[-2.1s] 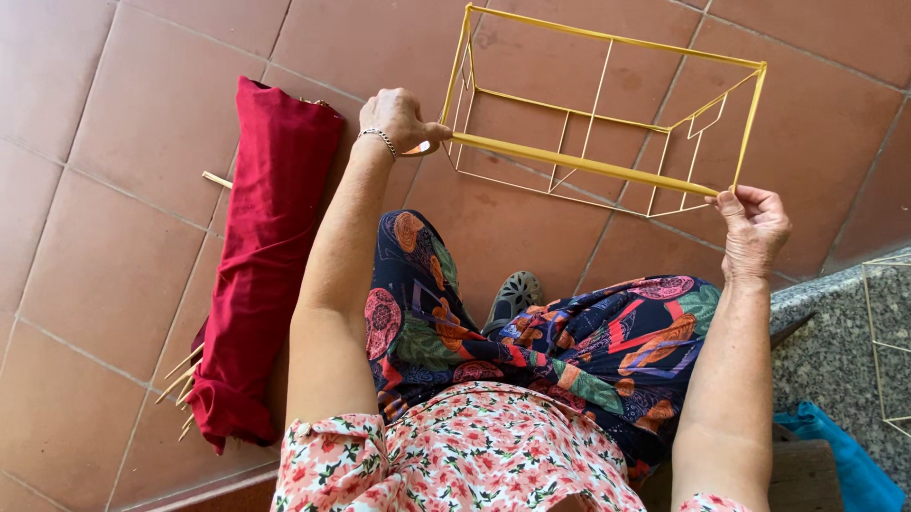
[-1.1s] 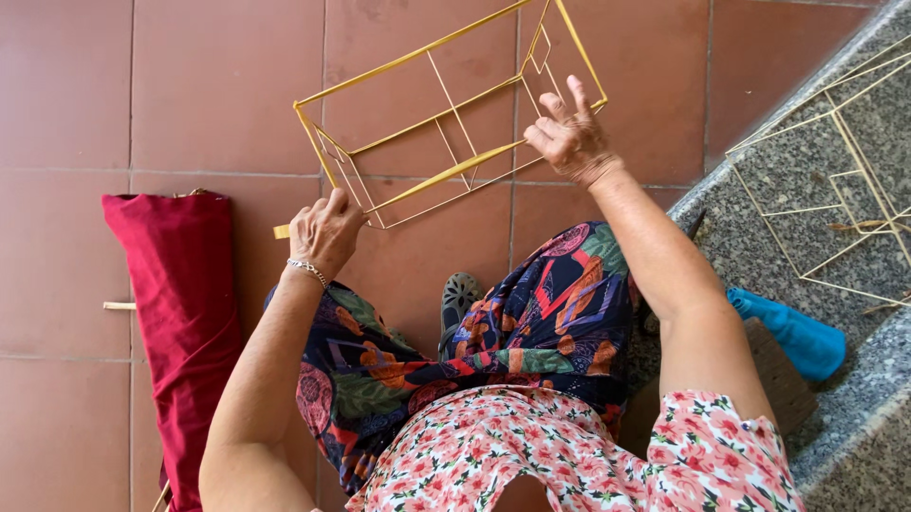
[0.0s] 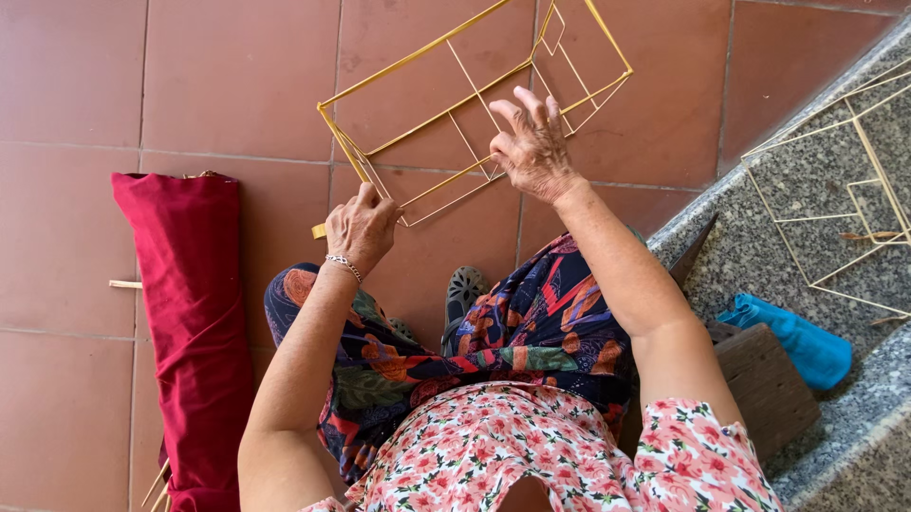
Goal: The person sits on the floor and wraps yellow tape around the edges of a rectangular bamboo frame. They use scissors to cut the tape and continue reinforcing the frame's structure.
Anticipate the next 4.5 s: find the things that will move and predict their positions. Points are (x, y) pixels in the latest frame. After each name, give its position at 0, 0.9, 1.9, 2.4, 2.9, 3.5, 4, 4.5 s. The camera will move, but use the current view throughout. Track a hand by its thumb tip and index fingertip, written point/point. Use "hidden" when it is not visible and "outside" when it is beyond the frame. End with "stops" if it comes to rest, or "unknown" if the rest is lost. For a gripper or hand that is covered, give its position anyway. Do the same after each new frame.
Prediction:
bamboo frame with yellow-taped edges: (477, 102) (487, 91) (516, 85) (521, 73) (500, 75) (416, 88) (454, 100) (464, 102)
roll of yellow tape: (327, 229) (328, 222) (388, 196) (392, 210) (403, 168) (470, 165) (395, 174) (317, 192)
left hand: (400, 214)/(392, 215) (393, 200)/(390, 196) (385, 190)/(367, 149) (391, 184)/(384, 192) (364, 162)/(391, 180) (441, 154)/(458, 156) (384, 145)/(391, 161) (358, 169)/(314, 171)
right hand: (495, 154)/(503, 152) (551, 127)/(566, 122) (402, 187)/(406, 178) (402, 175)/(420, 173) (473, 87)/(481, 95) (555, 117)/(549, 120) (566, 128)/(575, 117) (567, 124)/(579, 110)

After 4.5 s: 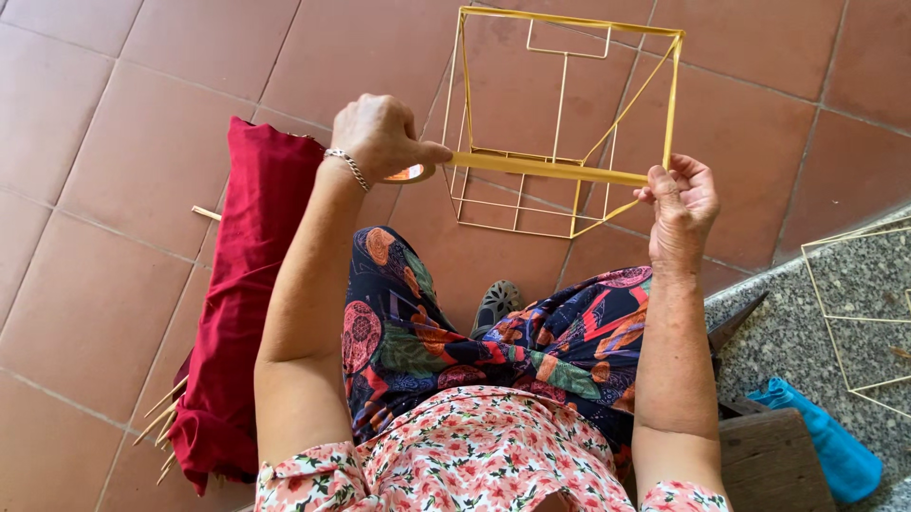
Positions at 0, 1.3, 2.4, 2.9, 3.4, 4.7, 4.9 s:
bamboo frame with yellow-taped edges: (564, 121) (561, 130) (562, 106) (586, 101) (594, 100) (510, 99) (526, 105)
roll of yellow tape: (403, 168) (383, 143) (400, 177) (458, 169) (468, 207) (507, 174) (459, 161)
left hand: (447, 157)/(405, 149) (463, 166)/(456, 158) (487, 178)/(485, 171) (467, 186)/(454, 134) (474, 183)/(464, 182) (515, 157)/(506, 169) (454, 135)/(449, 151)
right hand: (656, 168)/(671, 157) (582, 182)/(595, 174) (550, 180)/(570, 158) (499, 167)/(508, 167) (502, 158)/(511, 165) (644, 161)/(640, 165) (660, 170)/(657, 171)

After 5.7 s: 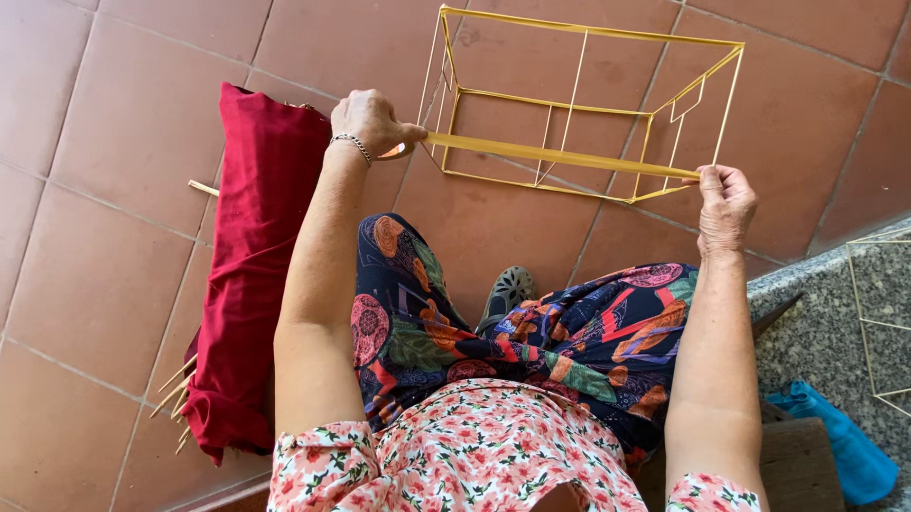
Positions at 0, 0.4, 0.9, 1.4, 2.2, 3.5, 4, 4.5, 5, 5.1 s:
bamboo frame with yellow-taped edges: (576, 108) (581, 110) (559, 88) (521, 78) (527, 94) (527, 84) (565, 80) (543, 73) (553, 59) (547, 54)
roll of yellow tape: (387, 148) (399, 148) (350, 157) (359, 194) (365, 210) (381, 203) (440, 191) (430, 189) (441, 196) (447, 168)
left hand: (426, 138)/(392, 138) (424, 140)/(399, 138) (415, 151)/(421, 148) (427, 190)/(428, 180) (437, 211)/(431, 205) (453, 192)/(442, 192) (452, 192)/(442, 184) (439, 188)/(426, 193) (442, 171)/(435, 201) (430, 154)/(441, 182)
right hand: (708, 167)/(703, 171) (711, 173)/(705, 176) (706, 128)/(702, 128) (596, 100)/(600, 103) (672, 81)/(669, 83) (463, 175)/(463, 171) (473, 169)/(475, 161) (456, 171)/(459, 173) (453, 150)/(463, 156) (463, 118)/(471, 123)

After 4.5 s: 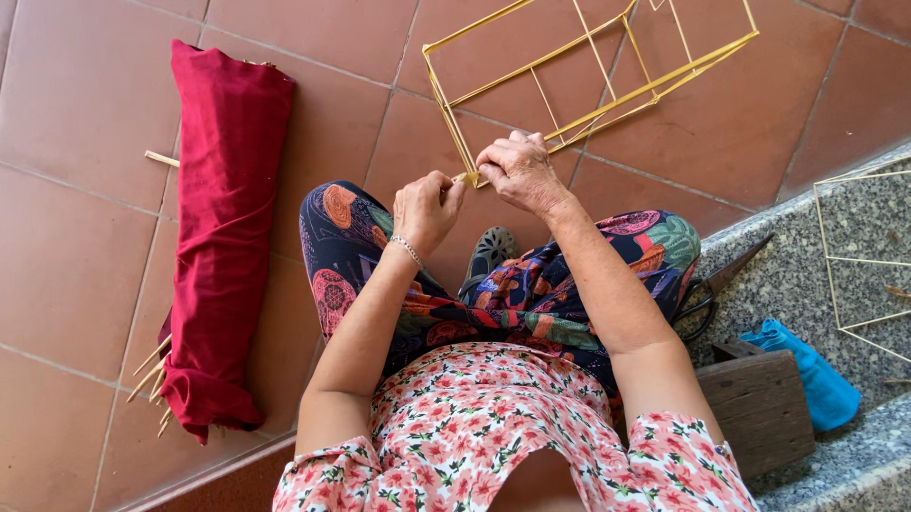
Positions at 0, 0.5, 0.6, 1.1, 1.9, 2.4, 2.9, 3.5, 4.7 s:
bamboo frame with yellow-taped edges: (581, 68) (594, 55) (591, 49) (478, 73) (512, 74) (515, 71) (528, 72) (538, 80) (555, 77)
roll of yellow tape: (453, 186) (462, 193) (472, 165) (533, 136) (424, 155) (354, 153) (371, 138) (346, 126) (371, 159)
left hand: (462, 185)/(448, 190) (465, 167)/(455, 197) (455, 150)/(464, 179) (504, 117)/(528, 127) (423, 132)/(424, 147) (399, 135)/(348, 133) (407, 133)/(378, 112) (431, 140)/(428, 137) (454, 169)/(459, 157)
right hand: (481, 169)/(483, 170) (479, 147)/(490, 153) (493, 114)/(502, 120) (616, 101)/(610, 107) (629, 123)/(636, 131) (624, 120)/(632, 129) (633, 119)/(641, 128) (548, 146)/(559, 138) (549, 145)/(558, 143)

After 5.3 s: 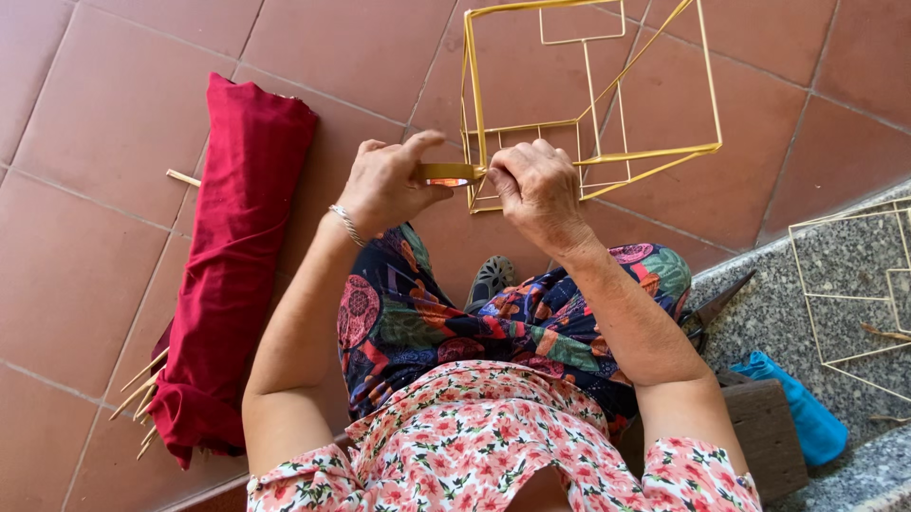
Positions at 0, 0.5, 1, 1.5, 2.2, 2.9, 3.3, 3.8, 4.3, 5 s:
bamboo frame with yellow-taped edges: (587, 92) (560, 148) (543, 151) (555, 153) (558, 158) (579, 145) (513, 136) (485, 142) (550, 177) (550, 177)
roll of yellow tape: (443, 174) (459, 210) (449, 244) (429, 225) (441, 227) (453, 245) (450, 262) (386, 167) (500, 305) (542, 292)
large black scissors: (707, 310) (707, 310) (742, 329) (739, 319) (495, 298) (547, 291) (706, 289) (717, 321) (734, 350) (734, 350)
left hand: (452, 193)/(441, 132) (458, 208)/(467, 197) (459, 213)/(455, 222) (442, 210)/(437, 200) (451, 219)/(449, 213) (462, 236)/(461, 232) (459, 254)/(456, 247) (393, 151)/(391, 147) (508, 291)/(511, 280) (530, 335)/(538, 276)
right hand: (489, 173)/(497, 171) (584, 253)/(589, 239) (688, 347)/(720, 342) (728, 325)/(727, 336) (519, 330)/(488, 291) (547, 320)/(555, 276) (674, 298)/(711, 290) (697, 322)/(716, 322) (586, 288)/(584, 280) (582, 260)/(593, 267)

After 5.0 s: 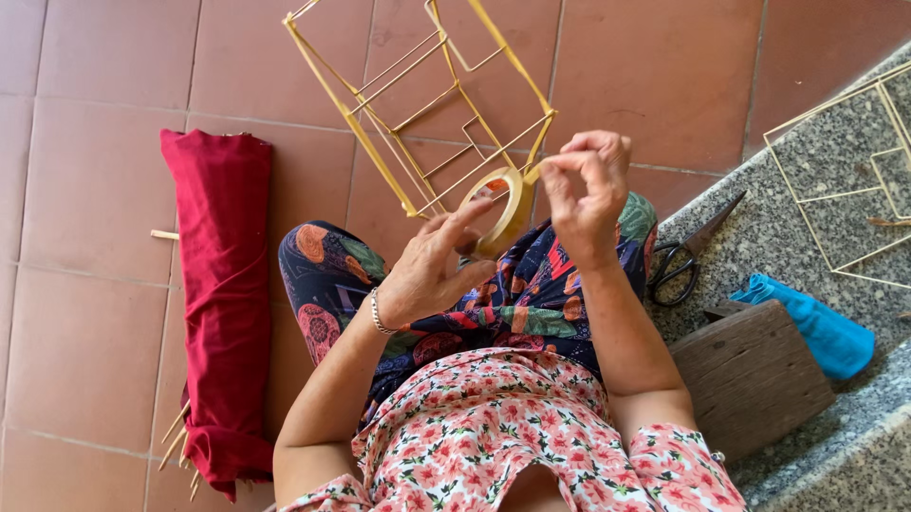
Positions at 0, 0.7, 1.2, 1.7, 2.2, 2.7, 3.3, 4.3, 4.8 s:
bamboo frame with yellow-taped edges: (424, 100) (428, 91) (440, 74) (462, 72) (469, 54) (442, 56) (431, 56) (429, 76) (431, 65)
roll of yellow tape: (494, 212) (514, 187) (449, 219) (366, 204) (363, 167) hidden hidden (411, 193) (429, 195)
large black scissors: (692, 249) (692, 249) (692, 249) (692, 249) (692, 249) (692, 249) (692, 249) (692, 249) (713, 214)
left hand: (489, 264)/(486, 195) (508, 222)/(503, 170) (472, 221)/(465, 180) (404, 188)/(381, 189) (405, 165)/(378, 157) (411, 186)/(404, 174) (421, 183)/(404, 176) (424, 179)/(411, 180) (427, 175)/(418, 146)
right hand: (536, 163)/(550, 168) (559, 116)/(566, 117) (571, 108)/(596, 79) (577, 102)/(603, 91) (585, 90)/(590, 89) (553, 107)/(550, 103) (565, 119)/(580, 81) (683, 138)/(685, 140) (666, 236)/(695, 234)

